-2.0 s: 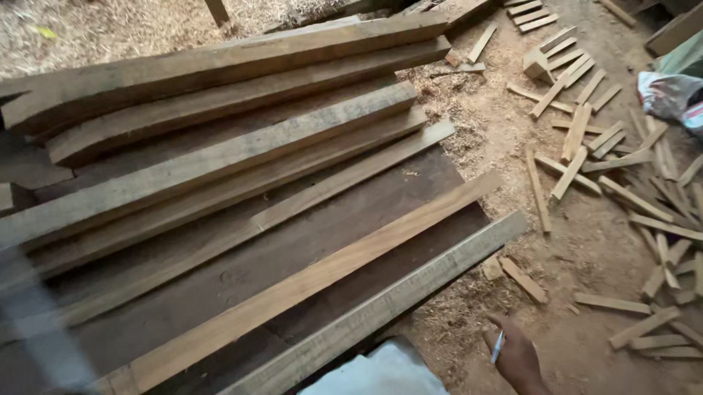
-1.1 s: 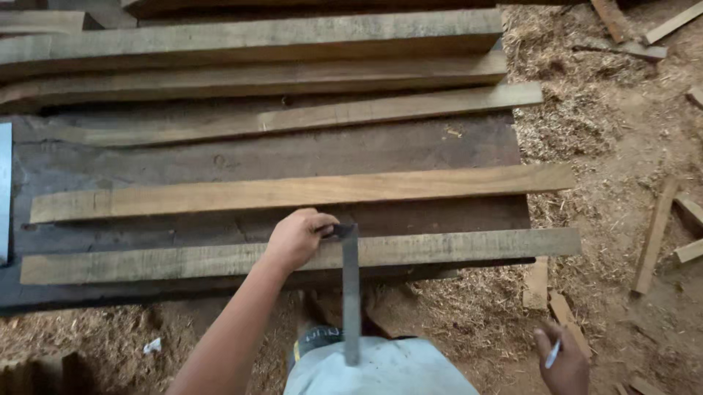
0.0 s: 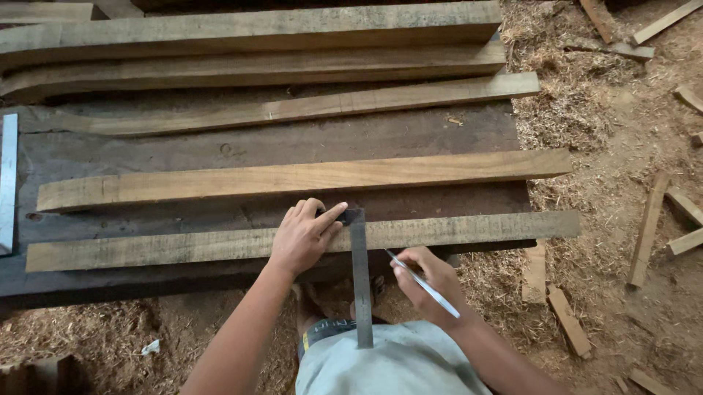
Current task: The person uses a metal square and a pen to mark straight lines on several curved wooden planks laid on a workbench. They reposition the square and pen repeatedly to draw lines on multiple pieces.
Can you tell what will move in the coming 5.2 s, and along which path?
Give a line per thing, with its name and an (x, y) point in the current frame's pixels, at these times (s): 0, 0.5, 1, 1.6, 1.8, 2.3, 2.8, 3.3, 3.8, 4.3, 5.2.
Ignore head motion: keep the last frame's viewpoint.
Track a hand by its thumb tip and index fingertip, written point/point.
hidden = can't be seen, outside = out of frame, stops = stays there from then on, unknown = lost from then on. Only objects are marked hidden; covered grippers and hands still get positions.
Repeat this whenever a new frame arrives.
metal try square with dark handle: (360, 269) (358, 269) (359, 268) (364, 272) (387, 273) (387, 271) (385, 269) (384, 267) (384, 268) (405, 260) (495, 271)
light blue pen: (424, 285) (390, 253) (397, 221) (434, 316) (459, 314) (460, 304) (438, 273) (422, 267) (422, 211) (499, 350) (579, 336)
left hand: (340, 226)/(342, 203) (337, 226)/(341, 206) (338, 227)/(341, 206) (346, 228)/(349, 208) (364, 229)/(368, 208) (365, 227)/(371, 207) (363, 227)/(368, 206) (362, 225)/(367, 205) (363, 227)/(367, 208) (384, 227)/(390, 208) (469, 230)/(478, 208)
right hand: (399, 269)/(399, 256) (377, 247)/(375, 233) (379, 227)/(379, 238) (412, 304)/(409, 299) (439, 300)/(434, 293) (440, 291)/(436, 285) (421, 262)/(416, 252) (405, 253)/(402, 243) (404, 219)/(402, 222) (481, 332)/(478, 323) (564, 317)/(559, 308)

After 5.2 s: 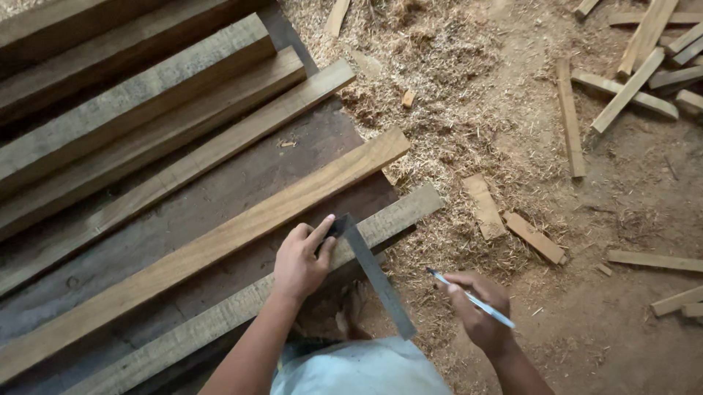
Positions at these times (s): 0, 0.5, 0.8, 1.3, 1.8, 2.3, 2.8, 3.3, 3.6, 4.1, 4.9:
light blue pen: (472, 298) (416, 263) (390, 244) (371, 196) (451, 290) (480, 273) (464, 273) (458, 274) (440, 260) (422, 263) (465, 288)
left hand: (333, 242)/(332, 216) (332, 239)/(331, 215) (331, 236)/(330, 216) (330, 235)/(328, 213) (334, 234)/(330, 213) (345, 235)/(343, 216) stops
right hand: (454, 285)/(447, 277) (397, 253)/(390, 242) (380, 242)/(370, 229) (362, 212)/(364, 218) (426, 277)/(417, 275) (459, 268)/(449, 262) (443, 270)/(432, 267) (441, 270)/(429, 265) (420, 255)/(410, 246) (401, 254)/(396, 252) (442, 286)/(435, 282)

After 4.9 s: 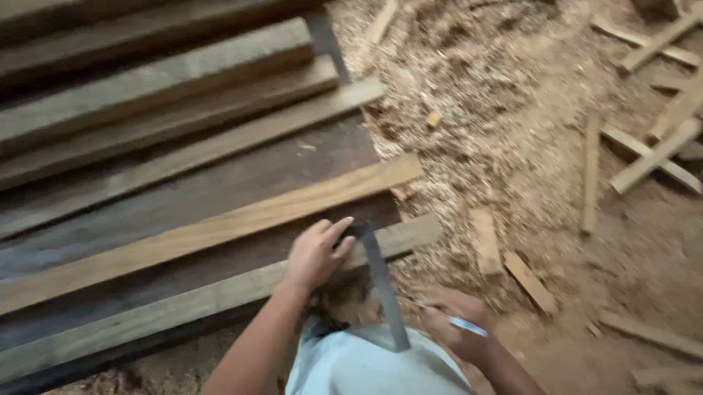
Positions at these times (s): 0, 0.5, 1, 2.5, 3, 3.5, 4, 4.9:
metal try square with dark handle: (381, 279) (298, 177) (330, 183) (333, 178) (328, 180) (329, 181) (331, 178) (352, 177)
light blue pen: (456, 320) (501, 310) (468, 333) (459, 248) (371, 207) (367, 189) (398, 250) (439, 261)
left hand: (351, 243)/(348, 225) (321, 247)/(320, 235) (329, 249)/(349, 226) (334, 243)/(343, 217) (324, 246)/(341, 219) (325, 244)/(339, 218) (323, 245)/(340, 216) (341, 244)/(363, 214)
right hand: (433, 313)/(427, 307) (481, 294)/(477, 287) (456, 319)/(453, 309) (439, 237)/(433, 229) (361, 204)/(354, 191) (354, 197)/(359, 204) (385, 244)/(382, 243) (429, 254)/(422, 249)

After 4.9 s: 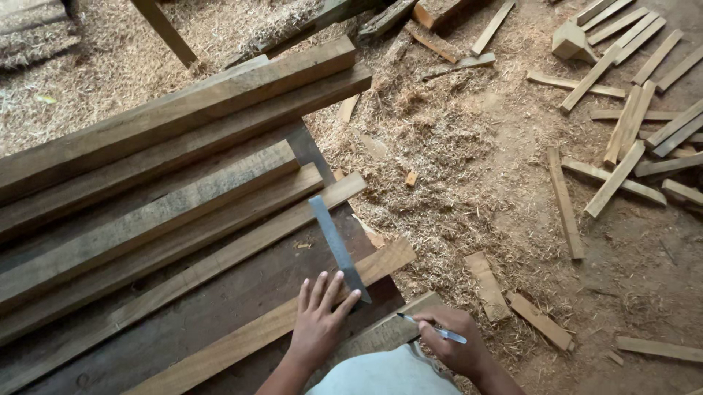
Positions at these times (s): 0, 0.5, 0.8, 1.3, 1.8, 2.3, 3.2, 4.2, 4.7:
metal try square with dark handle: (342, 255) (340, 254) (340, 254) (340, 254) (335, 256) (335, 255) (345, 276) (190, 333) (197, 319)
light blue pen: (435, 329) (435, 326) (434, 324) (432, 325) (381, 289) (380, 285) (442, 343) outside outside
left hand: (340, 321)/(357, 290) (346, 323)/(354, 290) (345, 322)/(355, 290) (349, 319)/(355, 290) (337, 324)/(352, 293) (337, 328)/(352, 293) (348, 340)/(357, 318) outside/(207, 380) (205, 392)/(211, 362)
right hand: (424, 324)/(417, 319) (421, 322)/(416, 316) (420, 321)/(413, 316) (417, 320)/(412, 316) (375, 291)/(370, 278) (370, 285)/(371, 286) (423, 336)/(420, 333) outside outside

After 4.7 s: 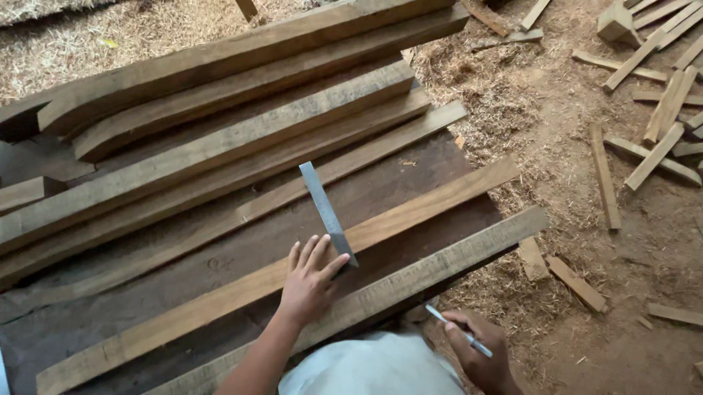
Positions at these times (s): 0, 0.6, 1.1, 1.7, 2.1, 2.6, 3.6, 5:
metal try square with dark handle: (331, 221) (332, 218) (329, 222) (325, 221) (345, 214) (352, 209) (349, 210) (352, 218)
light blue pen: (459, 331) (410, 275) (381, 263) (402, 270) (435, 277) (436, 279) (405, 252) (458, 287)
left hand: (337, 284)/(346, 256) (330, 282)/(347, 255) (328, 286)/(343, 258) (320, 290)/(339, 259) (339, 276)/(360, 251) (352, 269)/(369, 246) (352, 273)/(367, 247) (350, 279)/(360, 255)
right hand: (450, 325)/(447, 316) (403, 275)/(397, 263) (369, 257)/(361, 250) (395, 270)/(389, 265) (427, 276)/(420, 266) (429, 279)/(424, 270) (401, 251)/(397, 246) (444, 271)/(433, 277)

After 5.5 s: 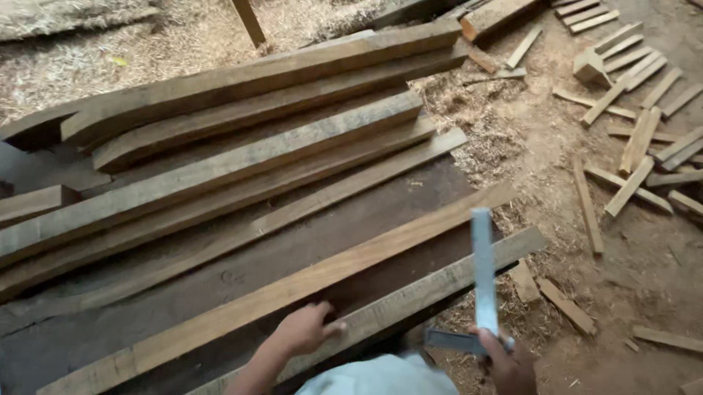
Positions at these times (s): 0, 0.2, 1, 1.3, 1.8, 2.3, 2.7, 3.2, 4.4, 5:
metal try square with dark handle: (484, 287) (508, 300) (510, 291) (515, 294) (448, 275) (355, 313) (319, 343) (332, 332) (333, 327) (330, 324)
light blue pen: (507, 342) (522, 356) (518, 345) (521, 344) (472, 335) (410, 364) hidden hidden hidden (388, 388)
greyish curved wooden plank: (335, 341) (337, 332) (296, 363) stops
golden-brown curved wooden plank: (280, 294) (280, 294) (295, 279) (303, 273) (289, 267) (277, 281) stops
left hand: (347, 329)/(334, 311) (349, 336)/(338, 315) (311, 291)/(312, 258) (312, 285)/(310, 264) (309, 285)/(308, 243) outside/(362, 365) outside/(331, 381) outside/(343, 380) outside/(347, 369) outside/(346, 370)
right hand: (484, 335)/(472, 337) (499, 346)/(487, 345) (496, 330)/(484, 329) (499, 329)/(489, 327) (455, 330)/(444, 328) (398, 366)/(391, 362) outside outside outside (384, 393)/(378, 376)

